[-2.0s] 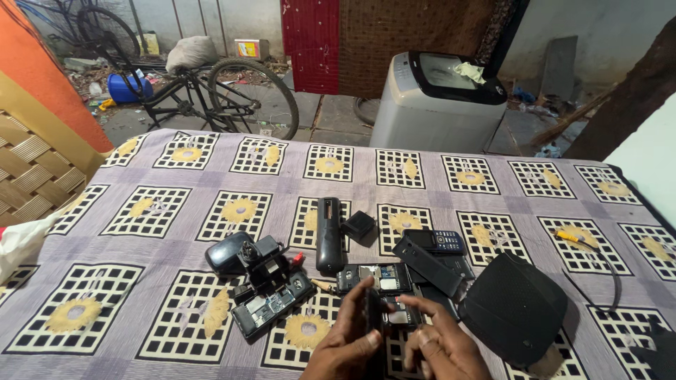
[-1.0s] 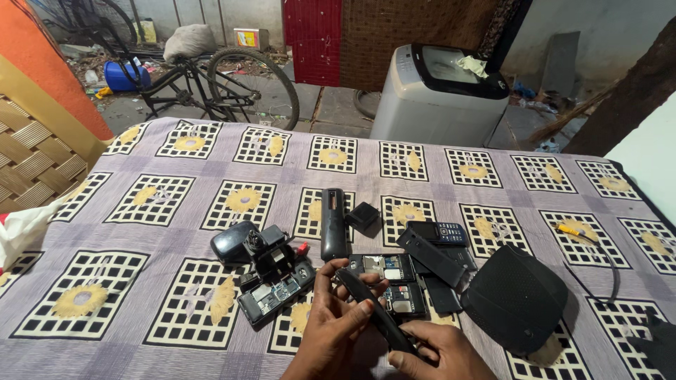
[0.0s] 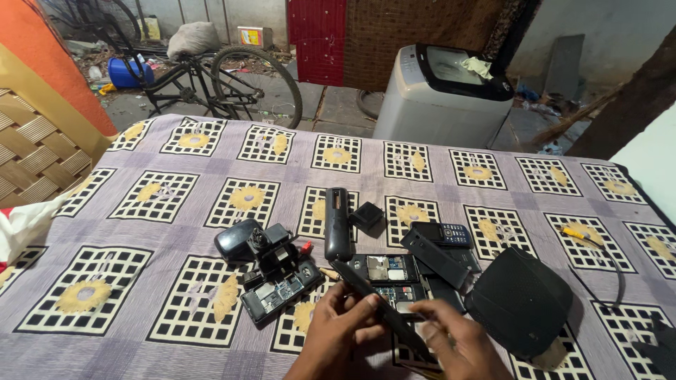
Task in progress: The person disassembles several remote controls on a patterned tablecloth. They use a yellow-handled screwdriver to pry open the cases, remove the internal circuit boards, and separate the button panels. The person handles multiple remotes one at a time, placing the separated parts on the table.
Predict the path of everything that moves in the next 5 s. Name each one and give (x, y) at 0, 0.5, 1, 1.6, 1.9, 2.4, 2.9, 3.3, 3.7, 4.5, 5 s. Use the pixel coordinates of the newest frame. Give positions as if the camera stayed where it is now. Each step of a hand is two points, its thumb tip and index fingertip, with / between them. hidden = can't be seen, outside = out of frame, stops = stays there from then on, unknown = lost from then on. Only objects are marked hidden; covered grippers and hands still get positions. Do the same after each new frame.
black remote control (button panel): (381, 309) (378, 310) (376, 309) (375, 308) (377, 310) (376, 308) (397, 322) (398, 324) (399, 325) (403, 329) (402, 331)
small green-handled screwdriver: hidden hidden hidden hidden hidden hidden hidden hidden (408, 319) (420, 328) (427, 333)
left hand: (370, 301)/(366, 289) (374, 302)/(365, 287) (377, 303)/(367, 289) (380, 306)/(366, 287) (392, 314)/(370, 294) (392, 316)/(374, 300) (401, 336)/(398, 307) (403, 336)/(390, 306) (409, 345)/(386, 306) (418, 357)/(401, 316) (415, 356)/(384, 315)
right hand: (425, 326)/(412, 310) (419, 345)/(410, 328) (416, 343)/(409, 327) (416, 349)/(411, 334) (423, 352)/(416, 330) (421, 340)/(408, 334) (427, 331)/(417, 318) (428, 336)/(416, 312) (439, 344)/(420, 313) (438, 338)/(426, 315) (434, 336)/(426, 322)

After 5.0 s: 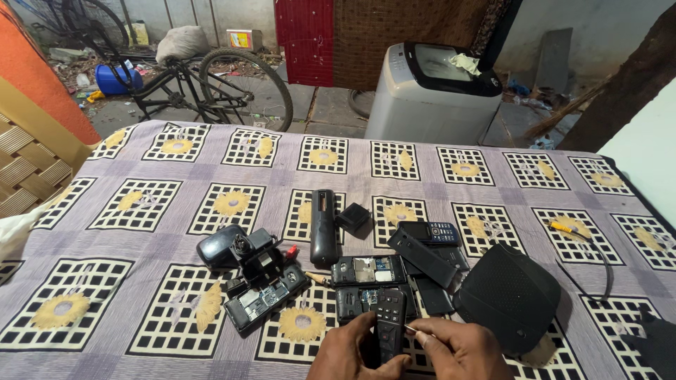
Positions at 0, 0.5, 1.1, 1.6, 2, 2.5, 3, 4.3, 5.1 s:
black remote control (button panel): (390, 332) (382, 327) (370, 318) (353, 319) (367, 362) (380, 311) (364, 314) (370, 324) (368, 323)
small green-handled screwdriver: (416, 332) (424, 331) (442, 325) (414, 307) (394, 317) (414, 302) (408, 303) (412, 345) (415, 345)
left hand: (402, 358)/(372, 316) (396, 347)/(378, 314) (364, 315)/(364, 278) (337, 296)/(352, 274) (358, 300)/(388, 334) (333, 285)/(358, 285) (356, 298)/(355, 278) (365, 315)/(374, 286) (365, 315)/(367, 281)
right hand: (423, 336)/(415, 322) (419, 332)/(411, 314) (433, 322)/(424, 311) (431, 321)/(416, 313) (419, 363)/(394, 323) (402, 339)/(404, 314) (413, 327)/(400, 308) (402, 337)/(397, 323) (406, 340)/(399, 324)

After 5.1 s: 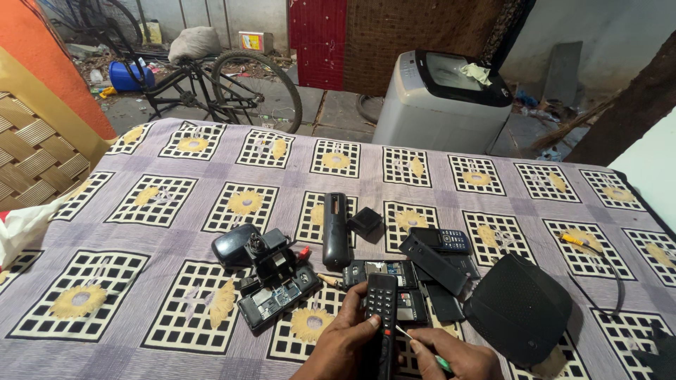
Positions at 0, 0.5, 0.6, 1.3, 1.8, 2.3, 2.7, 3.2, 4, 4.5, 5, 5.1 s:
black remote control (button panel): (380, 327) (382, 328) (382, 328) (389, 335) (385, 333) (389, 331) (390, 332) (391, 335) (394, 338) (395, 339) (387, 335) (382, 331)
small green-handled screwdriver: (427, 351) (410, 340) (408, 340) (411, 351) (413, 340) (414, 330) (416, 328) (420, 330) (421, 334) (422, 337) (446, 342) (441, 336)
left hand: (378, 319)/(380, 285) (380, 320)/(376, 285) (385, 316)/(380, 281) (408, 363)/(383, 286) (397, 355)/(390, 301) (395, 354)/(389, 306) (399, 358)/(393, 306) (403, 358)/(388, 305) (405, 363)/(394, 305) (405, 366)/(392, 302) (401, 342)/(388, 304) (393, 328)/(387, 303)
right hand: (418, 346)/(411, 329) (417, 348)/(412, 331) (414, 352)/(415, 335) (414, 352)/(412, 363) (437, 358)/(419, 330) (430, 342)/(423, 325) (433, 343)/(425, 322) (442, 351)/(427, 323) (433, 349)/(427, 328) (426, 340)/(421, 327) (432, 338)/(418, 329) (435, 338)/(417, 332)

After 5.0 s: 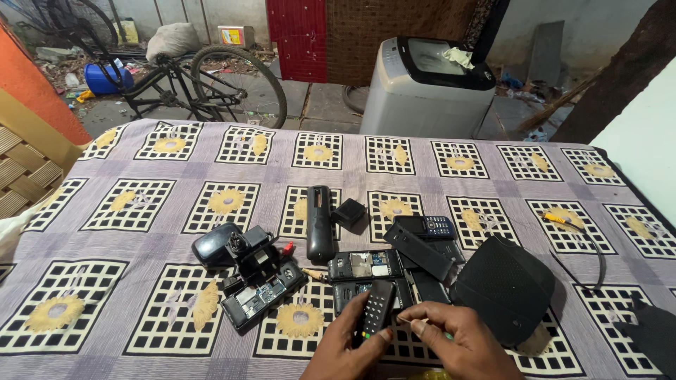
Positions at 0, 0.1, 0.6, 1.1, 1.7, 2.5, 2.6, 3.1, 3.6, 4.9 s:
black remote control (button panel): (373, 325) (367, 322) (355, 319) (355, 321) (359, 323) (360, 327) (361, 326) (354, 329) (361, 329) (340, 320)
small green-handled screwdriver: (431, 328) (425, 323) (396, 350) (385, 349) (389, 352) (390, 349) (390, 350) (382, 351) (388, 354) (376, 367)
left hand: (386, 332)/(373, 295) (378, 318)/(372, 294) (352, 293)/(362, 280) (353, 296)/(358, 279) (373, 317)/(354, 275) (332, 283)/(366, 278) (334, 284)/(367, 280) (331, 279)/(367, 279) (340, 287)/(361, 279) (347, 295)/(336, 272)
right hand: (416, 325)/(403, 318) (419, 325)/(402, 320) (393, 351)/(386, 334) (391, 353)/(385, 341) (394, 359)/(391, 344) (394, 352)/(391, 345) (392, 351)/(390, 351) (398, 362)/(389, 345) (394, 359)/(386, 353) (385, 377)/(377, 360)

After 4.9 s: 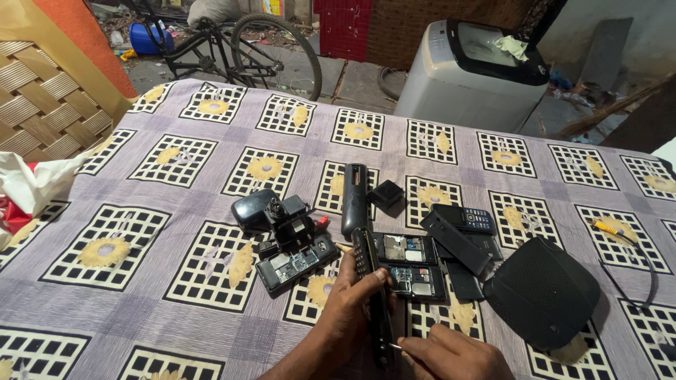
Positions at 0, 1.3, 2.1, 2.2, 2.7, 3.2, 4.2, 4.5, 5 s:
black remote control (button panel): (373, 297) (380, 294) (401, 288) (400, 286) (381, 279) (347, 283) (315, 341) (315, 341) (321, 329)
remote back half with green circuit board: hidden hidden hidden hidden (419, 277) (415, 294) (397, 351) (397, 351) (389, 329)
small green-handled screwdriver: (401, 348) (435, 308) (436, 324) (435, 323) (448, 316) (450, 324) (457, 335) (454, 329) (367, 378)
left hand: (384, 273)/(371, 250) (392, 280)/(380, 242) (403, 295)/(396, 258) (405, 295)/(401, 258) (384, 276)/(389, 263) (344, 255)/(352, 235) (314, 295)/(314, 270) (301, 294)/(305, 292) outside/(297, 333)
right hand: (410, 358)/(404, 341) (440, 319)/(428, 303) (412, 331)/(403, 297) (409, 329)/(405, 296) (430, 314)/(416, 297) (432, 334)/(419, 315) (452, 354)/(453, 326) (475, 335)/(443, 302) outside

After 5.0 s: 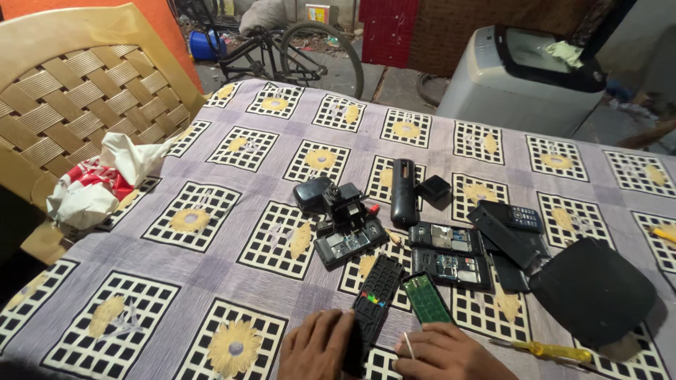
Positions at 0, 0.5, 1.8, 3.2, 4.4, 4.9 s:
black remote control (button panel): (371, 306) (376, 334) hidden (400, 307) (394, 304) (394, 302)
remote back half with green circuit board: (433, 312) (482, 342) (474, 338) stops
small green-handled screwdriver: (412, 353) (468, 340) (458, 301) (524, 305) (456, 296) (448, 297)
left hand: (356, 369)/(347, 310) (346, 363)/(345, 327) unknown
right hand: (412, 373)/(405, 364) (454, 337)/(440, 317) (441, 305)/(443, 306) (511, 308)/(512, 296) (460, 303)/(458, 296) (449, 304)/(449, 297)

